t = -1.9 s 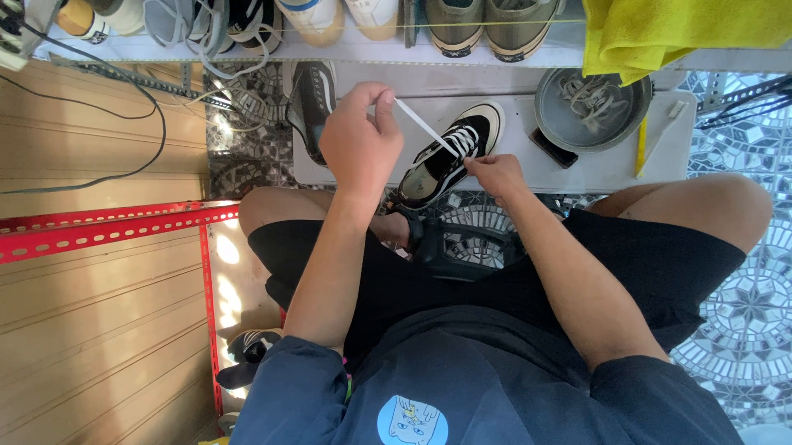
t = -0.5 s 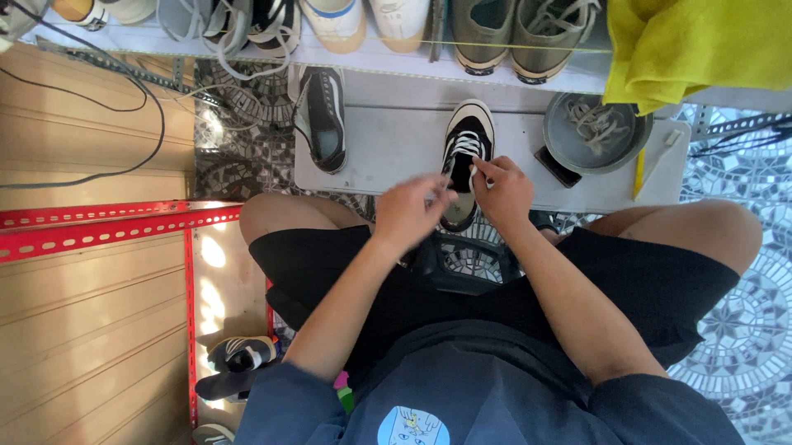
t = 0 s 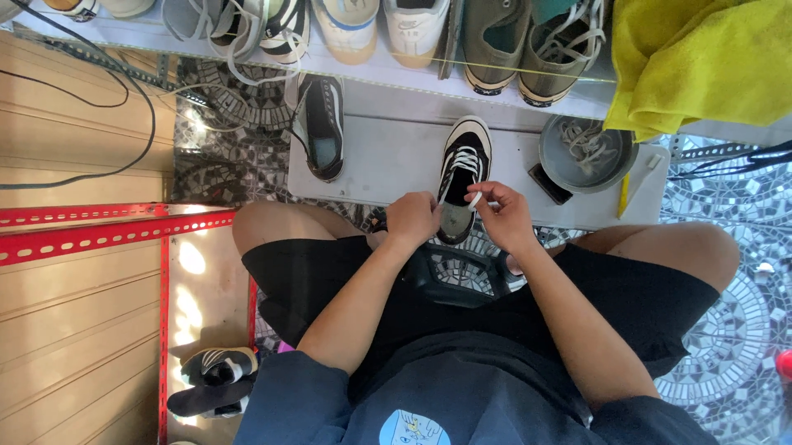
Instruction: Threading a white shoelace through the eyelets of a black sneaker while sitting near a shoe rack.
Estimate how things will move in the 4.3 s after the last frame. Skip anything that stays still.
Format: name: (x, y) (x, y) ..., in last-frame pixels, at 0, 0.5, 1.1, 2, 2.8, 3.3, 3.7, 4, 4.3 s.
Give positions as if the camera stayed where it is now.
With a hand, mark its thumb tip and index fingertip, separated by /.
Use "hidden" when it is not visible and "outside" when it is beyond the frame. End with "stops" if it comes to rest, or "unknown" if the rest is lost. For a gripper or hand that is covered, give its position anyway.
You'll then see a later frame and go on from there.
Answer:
white shoelace: (463, 171) (461, 174) (458, 178) (450, 176) (428, 171) stops
left hand: (441, 208)/(433, 210) (453, 206)/(451, 210) (483, 245)/(487, 250) (441, 178)/(449, 186) (408, 170)/(411, 168) (376, 158)/(388, 159) (360, 160)/(367, 155) (351, 179)/(354, 180) (364, 169)/(371, 175)
right hand: (472, 192)/(467, 187) (465, 199)/(459, 196) (509, 196)/(516, 183) (481, 208)/(481, 189) (453, 169)/(445, 166) (437, 184)/(453, 180) (457, 177)/(463, 174) (456, 184)/(458, 187) (443, 181)/(445, 183)

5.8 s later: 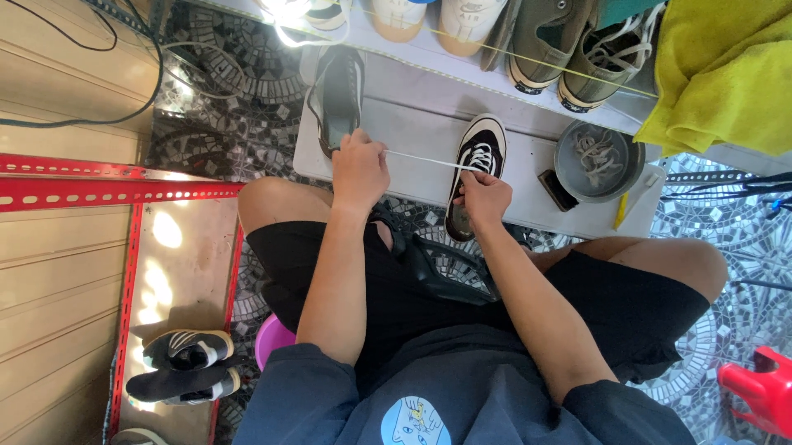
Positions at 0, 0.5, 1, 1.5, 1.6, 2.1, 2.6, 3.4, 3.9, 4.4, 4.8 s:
white shoelace: (455, 164) (454, 160) (473, 158) (475, 157) (474, 157) (476, 155) (477, 156) (476, 157) (476, 153) (475, 152) (470, 155)
left hand: (382, 155)/(385, 156) (375, 161)/(378, 165) (433, 165)/(432, 163) (444, 160)/(440, 157) (442, 160)/(442, 151) (447, 154)/(445, 153) (458, 156)/(455, 154) (458, 160)/(454, 157) (463, 167)/(458, 159) (457, 161)/(457, 159) (449, 142)/(449, 134)
right hand: (464, 174)/(467, 176) (471, 165)/(470, 177) (501, 156)/(472, 174) (495, 156)/(468, 172) (494, 158)/(468, 172) (493, 158)/(467, 172) (494, 160)/(467, 173) (498, 158)/(468, 173) (476, 173)/(470, 175) stops

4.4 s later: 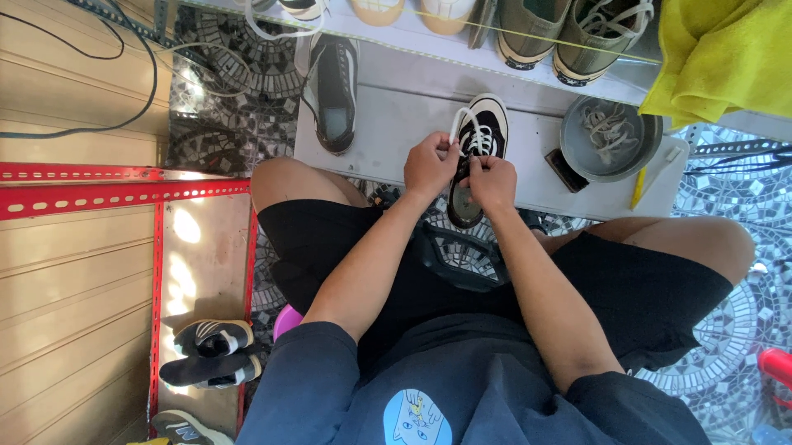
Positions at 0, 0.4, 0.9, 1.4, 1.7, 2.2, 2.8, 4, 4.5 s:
white shoelace: (474, 136) (468, 140) (475, 144) (476, 148) (480, 154) (486, 159) (493, 165) (479, 175) (479, 158)
left hand: (455, 146)/(456, 145) (443, 127)/(443, 119) (455, 134)/(465, 122) (463, 143)/(472, 130) (461, 140)/(467, 133) (469, 149)/(466, 149) (472, 159)/(468, 153) (454, 165)/(455, 139) (459, 171)/(456, 154)
right hand: (475, 159)/(469, 164) (479, 164)/(477, 168) (489, 162)/(489, 166) (497, 168)/(500, 173) (513, 174)/(515, 183) (535, 186)/(536, 193) (569, 200)/(570, 205) (506, 260)/(507, 266) (465, 186)/(500, 159)

